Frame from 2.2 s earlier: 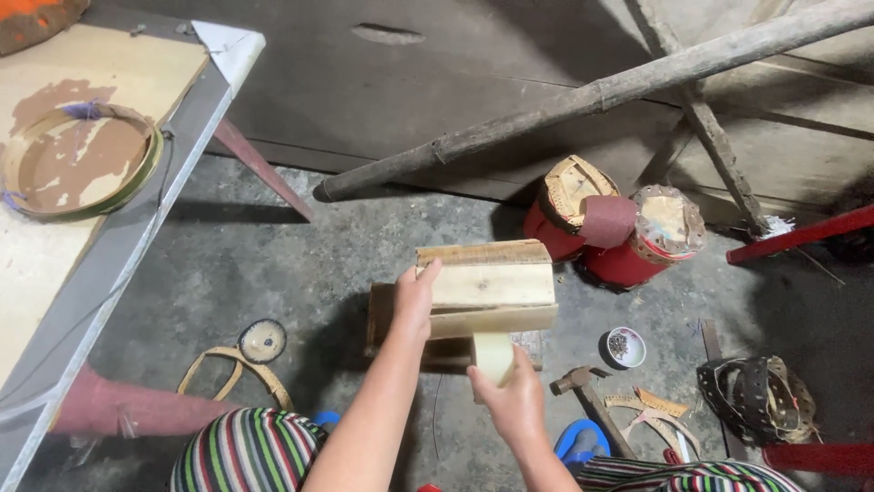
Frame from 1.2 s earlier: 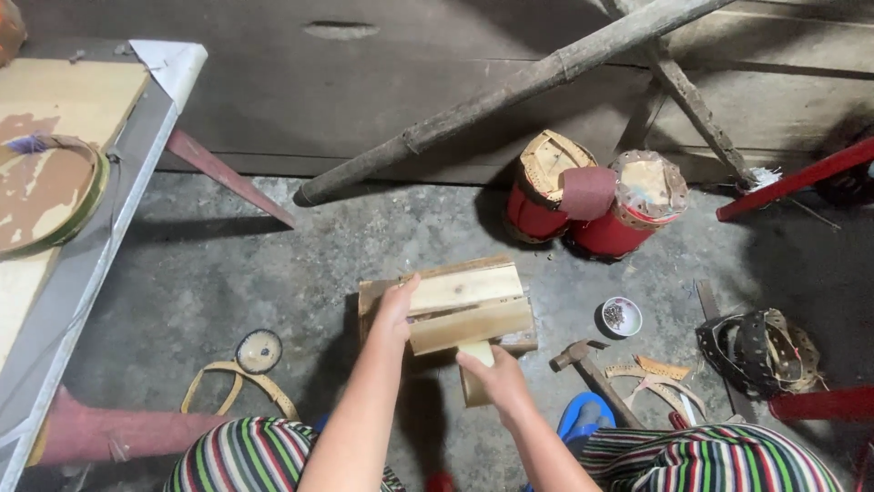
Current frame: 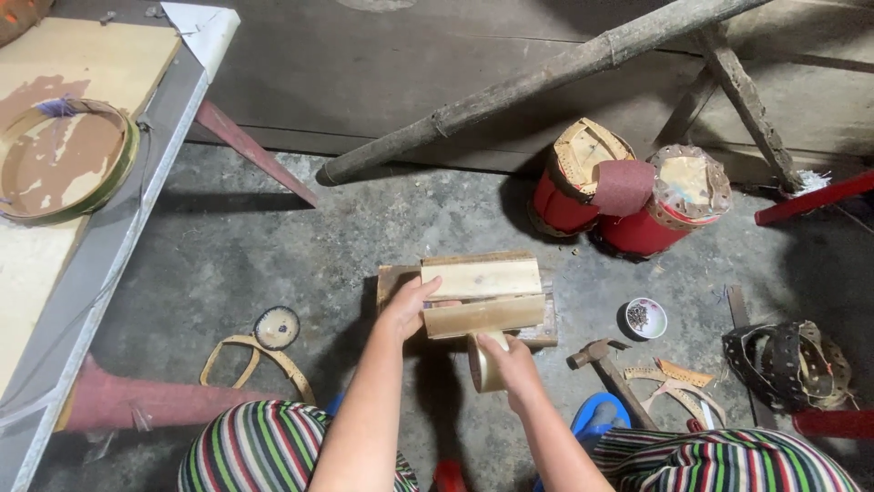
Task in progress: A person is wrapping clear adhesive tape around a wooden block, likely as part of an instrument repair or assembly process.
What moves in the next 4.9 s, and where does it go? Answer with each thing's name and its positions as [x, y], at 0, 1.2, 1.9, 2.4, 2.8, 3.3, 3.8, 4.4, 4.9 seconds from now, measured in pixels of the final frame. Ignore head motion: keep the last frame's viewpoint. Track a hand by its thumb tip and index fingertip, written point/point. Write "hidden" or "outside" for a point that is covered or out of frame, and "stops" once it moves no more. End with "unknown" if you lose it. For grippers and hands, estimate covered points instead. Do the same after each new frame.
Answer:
wooden slat drum shell: [483, 294] [482, 292] [483, 287] [480, 272] [480, 272] [481, 275] [482, 275] [478, 273] [476, 265]
roll of clear tape: [488, 362] [487, 363] [489, 355] [487, 324] [488, 321] [489, 334] [489, 353] [490, 333] [507, 317]
left hand: [442, 279]/[448, 277] [430, 280]/[433, 281] [459, 320]/[448, 311] [455, 277]/[443, 286] [450, 278]/[437, 286] [458, 268]/[430, 282] [454, 268]/[428, 281] [460, 300]/[443, 293] [460, 281]/[447, 282]
right hand: [479, 334]/[488, 338] [482, 331]/[492, 334] [481, 323]/[499, 330] [463, 340]/[494, 311] [466, 322]/[495, 311] [463, 330]/[494, 327] [469, 333]/[502, 332] [466, 316]/[490, 317] [469, 323]/[494, 307]

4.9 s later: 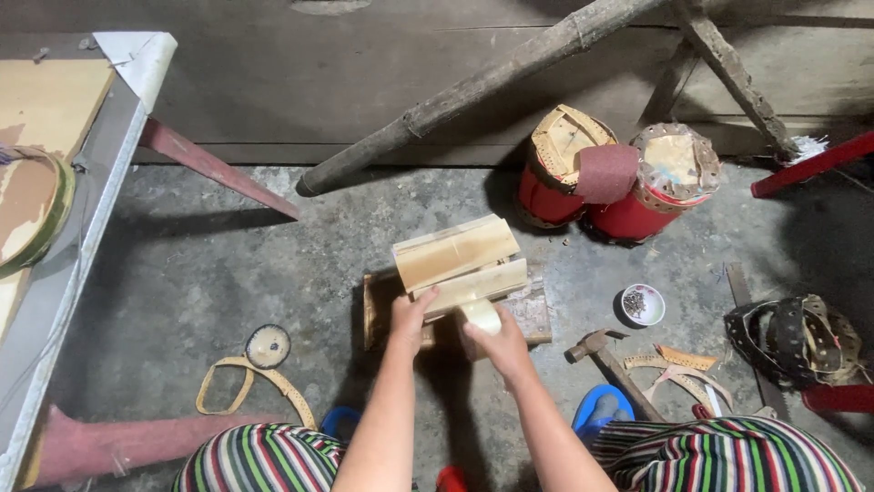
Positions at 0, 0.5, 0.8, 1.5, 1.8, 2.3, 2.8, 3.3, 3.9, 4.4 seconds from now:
wooden slat drum shell: [460, 267] [458, 282] [454, 282] [459, 279] [456, 277] [456, 281] [450, 283] [457, 299] [470, 301] [468, 297]
roll of clear tape: [479, 328] [467, 325] [450, 324] [445, 330] [452, 340] [461, 351] [446, 370] stops
left hand: [444, 284]/[433, 285] [428, 255]/[411, 284] [404, 253]/[399, 286] [428, 279]/[419, 281] [423, 271]/[411, 277] [424, 263]/[404, 277] [406, 266]/[398, 276] [413, 272]/[412, 287] [424, 270]/[423, 278] [438, 291]/[429, 303]
right hand: [454, 328]/[480, 309] [450, 332]/[492, 284] [446, 321]/[485, 274] [447, 331]/[479, 287] [445, 347]/[474, 310] [447, 349]/[480, 325] [495, 312]/[521, 308] [535, 287]/[521, 277] [531, 290]/[526, 302] [529, 289]/[523, 299]

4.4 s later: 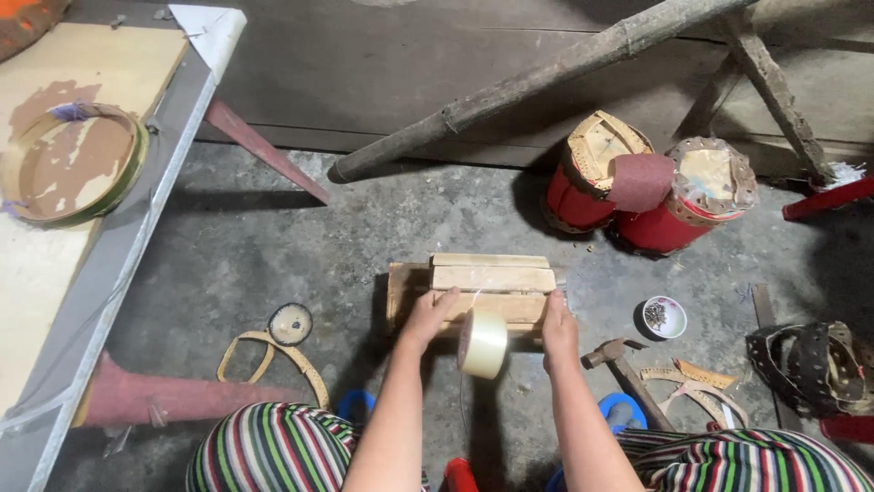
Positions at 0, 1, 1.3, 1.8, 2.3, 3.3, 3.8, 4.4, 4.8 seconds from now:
wooden slat drum shell: [492, 292] [493, 285] [491, 285] [490, 281] [488, 268] [491, 295] [486, 290] [485, 282] [485, 281]
roll of clear tape: [482, 343] [485, 321] [483, 333] [484, 347] [484, 329] [487, 308] [478, 343] [484, 333] [485, 343]
left hand: [463, 283]/[452, 296] [457, 275]/[454, 281] [450, 272]/[451, 278] [445, 259]/[442, 268] [471, 289]/[457, 283] [461, 268]/[448, 274] [444, 259]/[443, 270] [450, 269]/[444, 261] [446, 263]/[441, 258]
right hand: [555, 289]/[546, 300] [475, 336]/[502, 316] [469, 351]/[491, 339] [471, 357]/[490, 342] [461, 341]/[489, 323] [477, 324]/[512, 281] [467, 353]/[498, 314] [456, 355]/[507, 307] [463, 354]/[506, 317]

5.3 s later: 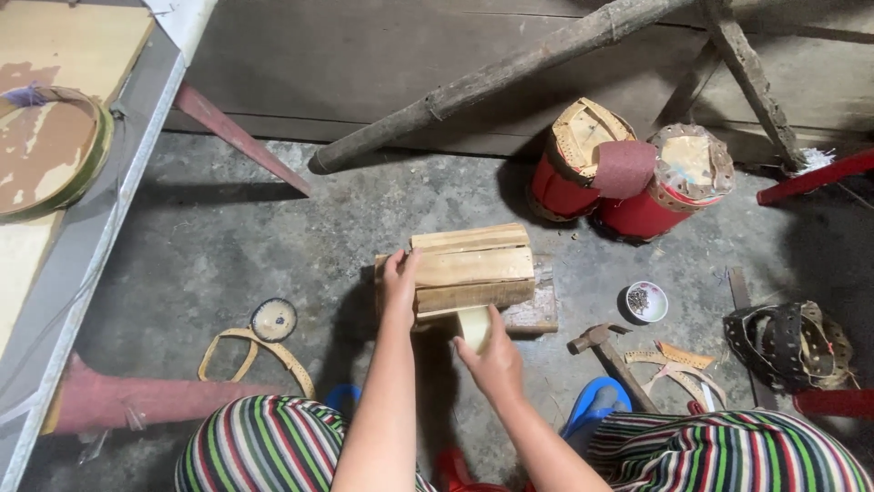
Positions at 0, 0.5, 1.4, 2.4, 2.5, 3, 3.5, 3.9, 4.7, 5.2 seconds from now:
left hand: [419, 248]/[403, 252] [446, 265]/[431, 260] [426, 248]/[426, 267] [443, 279]/[431, 275] [448, 282]/[433, 275] [442, 266]/[429, 264] [432, 251]/[424, 264] [416, 258]/[409, 260] [408, 260]/[408, 270] [408, 247]/[408, 260]
right hand: [453, 342]/[489, 306] [459, 333]/[507, 291] [454, 336]/[490, 302] [464, 329]/[480, 295] [463, 331]/[480, 295] [462, 334]/[482, 289] [454, 328]/[496, 287] [449, 329]/[490, 286] [448, 342]/[487, 299] [451, 343]/[485, 304]

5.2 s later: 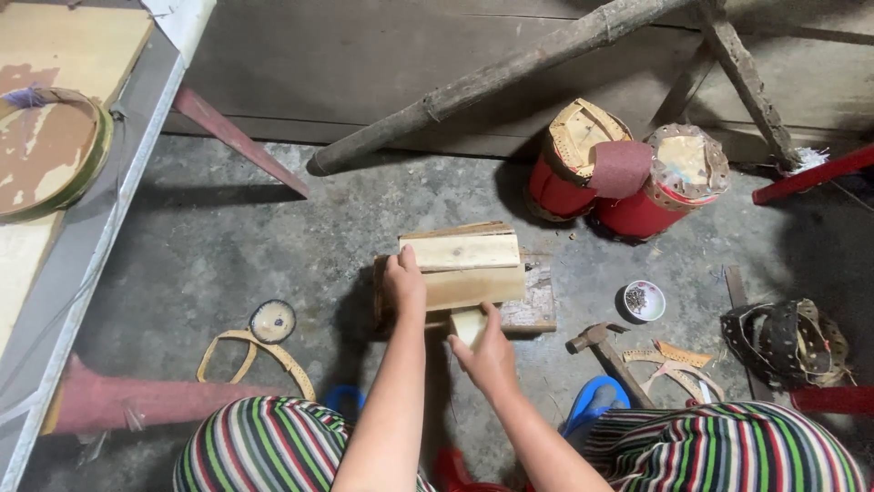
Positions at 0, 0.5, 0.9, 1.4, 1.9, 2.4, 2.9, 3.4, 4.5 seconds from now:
wooden slat drum shell: [463, 268] [463, 265] [467, 258] [463, 252] [466, 249] [476, 253] [479, 262] [459, 264] [463, 264]
roll of clear tape: [468, 329] [467, 326] [475, 320] [482, 299] [491, 294] [502, 294] [507, 284] [483, 259] [476, 248]
left hand: [407, 246]/[407, 259] [397, 252]/[402, 261] [434, 264]/[422, 266] [433, 237]/[416, 255] [436, 235]/[425, 252] [447, 232]/[440, 253] [449, 234]/[443, 249] [420, 236]/[407, 258] [466, 299]/[418, 273]
right hand: [450, 340]/[484, 302] [452, 347]/[487, 303] [454, 336]/[497, 294] [473, 321]/[500, 276] [483, 313]/[505, 269] [494, 303]/[520, 265] [498, 274]/[523, 249] [462, 243]/[485, 224] [443, 222]/[474, 219]

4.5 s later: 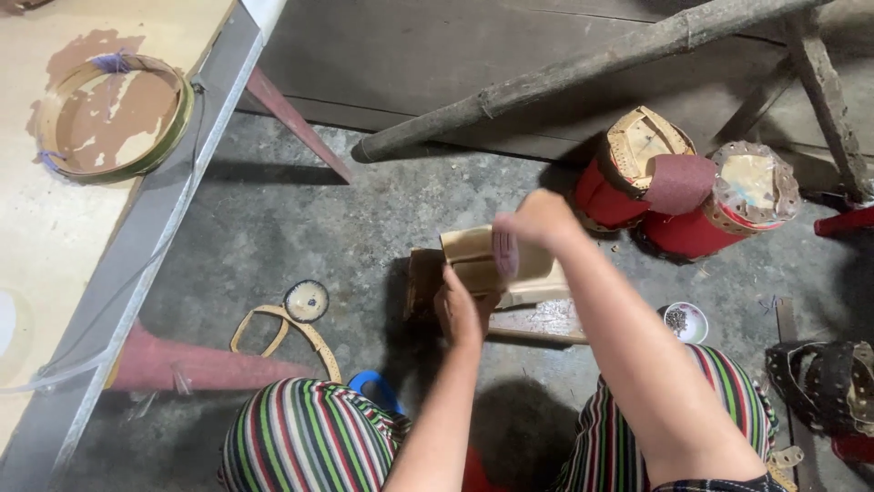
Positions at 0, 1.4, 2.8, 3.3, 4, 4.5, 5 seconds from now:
roll of clear tape: [519, 251] [511, 330] [509, 326] [511, 322] [515, 328] [520, 333] [526, 346]
left hand: [500, 301]/[454, 269] [486, 289]/[447, 269] [487, 286]/[434, 267] [492, 292]/[439, 264] [482, 300]/[440, 299] [518, 327]/[520, 324] [519, 322]/[497, 319]
right hand: [488, 222]/[519, 221] [495, 306]/[515, 289] [497, 327]/[513, 301] [498, 321]/[510, 298] [498, 337]/[536, 295] [509, 342]/[540, 300] [538, 325]/[543, 312]

